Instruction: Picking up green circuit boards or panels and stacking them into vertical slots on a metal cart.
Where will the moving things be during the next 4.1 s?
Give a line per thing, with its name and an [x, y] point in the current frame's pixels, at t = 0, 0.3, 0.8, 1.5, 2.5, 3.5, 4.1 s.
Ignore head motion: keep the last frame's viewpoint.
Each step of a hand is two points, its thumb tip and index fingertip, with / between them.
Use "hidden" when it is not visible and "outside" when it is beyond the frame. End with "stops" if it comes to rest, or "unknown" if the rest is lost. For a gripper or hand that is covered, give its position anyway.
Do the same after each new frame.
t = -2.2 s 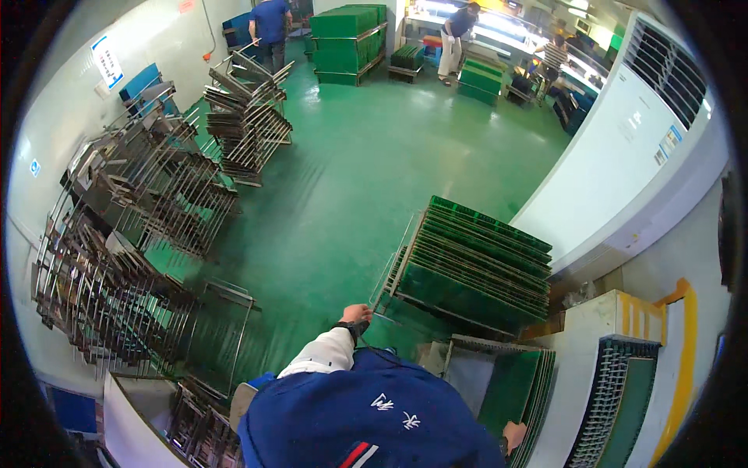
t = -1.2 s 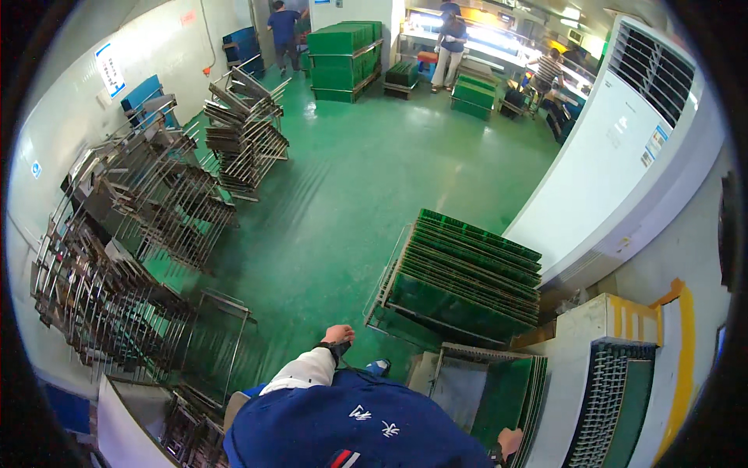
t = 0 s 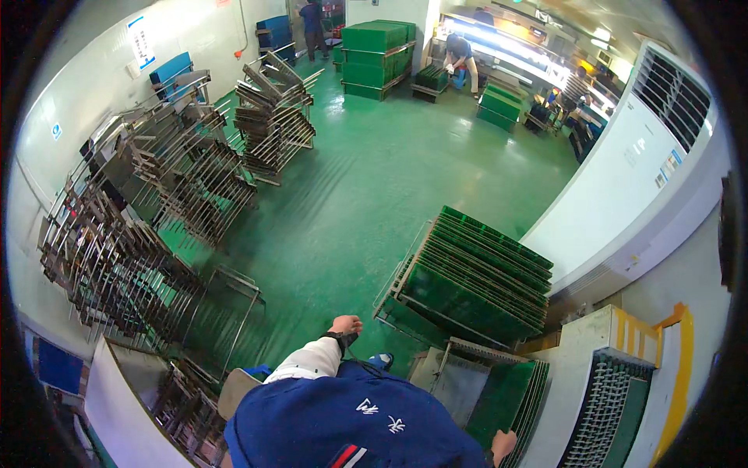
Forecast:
green circuit board: [505, 402] [517, 407] [589, 423] [620, 450] [645, 440] [620, 435] [623, 420]
left hand: [356, 318]/[360, 320] [360, 319]/[364, 321] [379, 324]/[380, 327] [381, 310]/[381, 313] [372, 303]/[375, 306] [360, 309]/[365, 312] [365, 315]/[367, 318]
right hand: [502, 434]/[505, 437] [522, 441]/[530, 442] outside outside [576, 445]/[579, 446] [573, 448]/[585, 450] [517, 430]/[525, 427]

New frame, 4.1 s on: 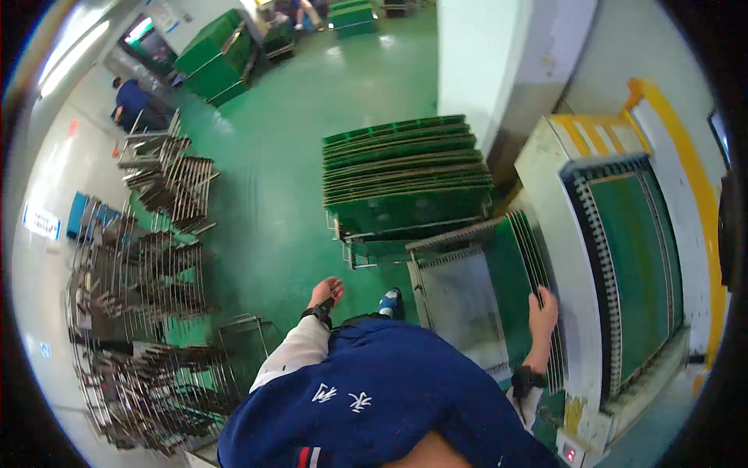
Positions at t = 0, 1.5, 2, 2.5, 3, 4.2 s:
green circuit board: [514, 292] [514, 282] [513, 273] [515, 272] [514, 275] [511, 276]
right hand: [534, 297]/[542, 288] [533, 303]/[541, 304] [535, 302]/[540, 302] stops

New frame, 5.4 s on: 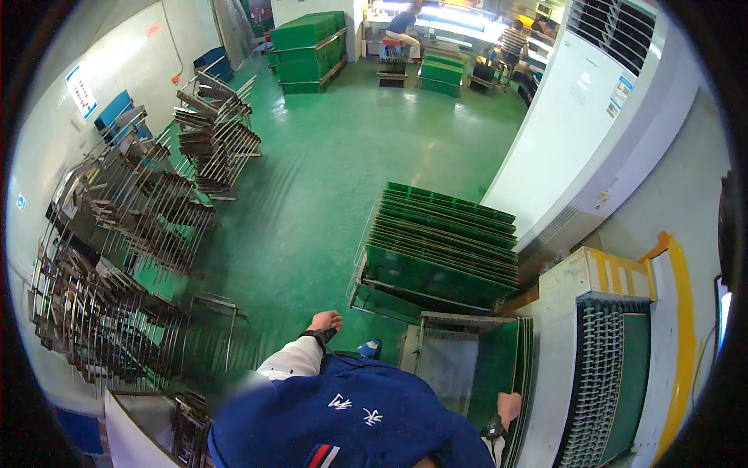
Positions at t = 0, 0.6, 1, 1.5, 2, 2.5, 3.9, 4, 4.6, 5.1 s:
left hand: [334, 314]/[339, 314] [342, 303]/[348, 304] [345, 303]/[350, 304] [349, 304]/[355, 305] [342, 307]/[347, 308] [332, 313]/[337, 314] [322, 321]/[327, 322] [324, 321]/[328, 321] [332, 320]/[335, 321] [348, 306]/[353, 306]

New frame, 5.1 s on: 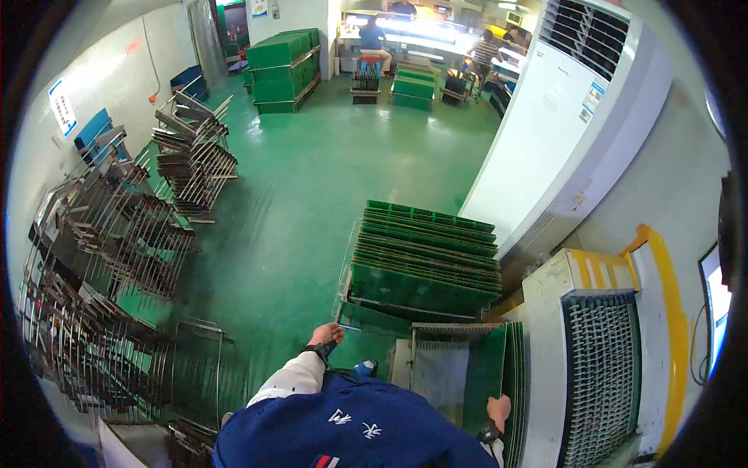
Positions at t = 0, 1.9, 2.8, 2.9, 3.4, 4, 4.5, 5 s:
green circuit board: [487, 377] [539, 386] [599, 384] [597, 380] [602, 381] [612, 370] stops
left hand: [331, 325]/[336, 325] [324, 339]/[328, 339] [321, 328]/[326, 327] [312, 329]/[314, 330] [305, 323]/[308, 324] [306, 314]/[310, 316] [309, 315]/[311, 317] [300, 321]/[302, 324]
right hand: [492, 399]/[496, 398] [551, 415]/[560, 410] [576, 425]/[580, 427] [581, 415]/[584, 415] [598, 405]/[593, 402] [605, 388]/[598, 385] [607, 376]/[601, 377] [604, 372]/[611, 369]

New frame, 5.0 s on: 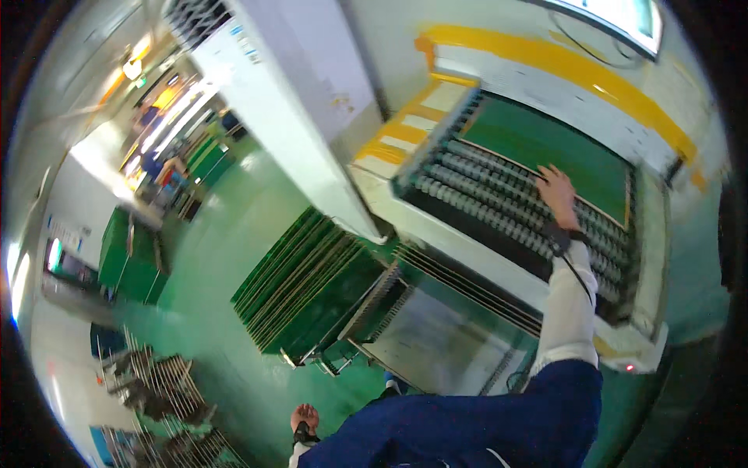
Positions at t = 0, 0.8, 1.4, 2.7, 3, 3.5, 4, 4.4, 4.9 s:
green circuit board: [552, 154] [543, 143] [565, 138] stops
green circuit board: [467, 304] [467, 304] [467, 304] [463, 306] [464, 312] [465, 309] [555, 229] [542, 229] [544, 209]
left hand: [299, 405]/[302, 405] [316, 395]/[319, 394] [319, 376]/[322, 375] [303, 394]/[305, 394] [303, 379]/[306, 379] [313, 359]/[316, 359] [315, 355]/[316, 357] [309, 370]/[309, 373] [304, 382]/[305, 385]
right hand: [540, 180]/[544, 168] [523, 185]/[525, 177] [470, 310]/[475, 297] [473, 303]/[479, 307] [468, 309]/[474, 312] [486, 302]/[494, 304] [568, 292]/[570, 281] [548, 267]/[547, 268] [542, 233]/[534, 231]

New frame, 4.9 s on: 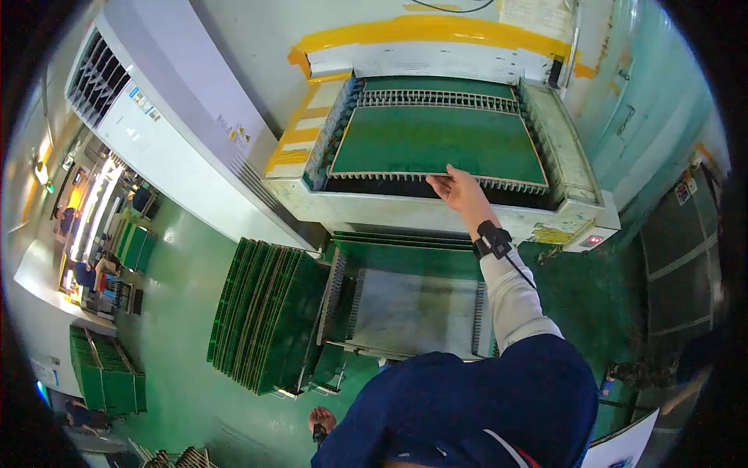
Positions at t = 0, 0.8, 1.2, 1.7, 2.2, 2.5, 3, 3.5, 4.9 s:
green circuit board: [438, 143] [434, 133] [434, 129] [412, 134] stops
green circuit board: [407, 260] [407, 260] [407, 260] [407, 260] [397, 267] [396, 261] [395, 260] [392, 257] [405, 247]
left hand: [312, 412]/[314, 414] [314, 413]/[316, 412] [316, 415]/[318, 413] [317, 417]/[318, 415] [327, 416]/[325, 413] [328, 415]/[328, 409] [267, 389]/[269, 387] [278, 368]/[257, 361] [285, 372]/[256, 360]
right hand: [448, 167]/[441, 170] [442, 171]/[441, 160] [443, 165]/[441, 154] [421, 230]/[419, 230] [424, 252]/[423, 244] [427, 249]/[430, 241] [427, 244]/[429, 237] [425, 244]/[425, 236] [438, 223]/[447, 213]

